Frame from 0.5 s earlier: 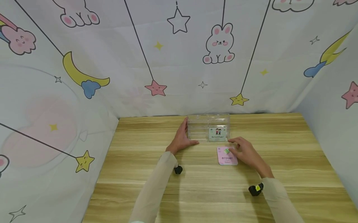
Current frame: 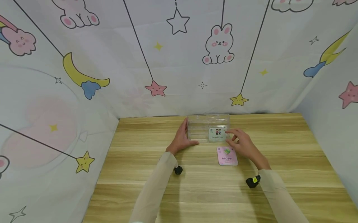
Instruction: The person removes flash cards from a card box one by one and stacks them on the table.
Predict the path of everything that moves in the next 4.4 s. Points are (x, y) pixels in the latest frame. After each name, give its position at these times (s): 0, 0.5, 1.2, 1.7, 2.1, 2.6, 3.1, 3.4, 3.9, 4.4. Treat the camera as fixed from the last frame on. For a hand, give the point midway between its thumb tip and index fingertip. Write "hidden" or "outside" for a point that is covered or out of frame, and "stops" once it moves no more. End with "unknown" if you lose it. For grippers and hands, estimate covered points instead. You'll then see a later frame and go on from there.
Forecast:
pale green "brother" flash card: (218, 135) (218, 135) (219, 134) (221, 135) (224, 138) (227, 146) (227, 152) (227, 154) stops
right hand: (222, 136) (217, 135) (218, 133) (220, 132) (223, 135) (227, 142) (227, 146) (226, 148) (225, 149) (225, 151)

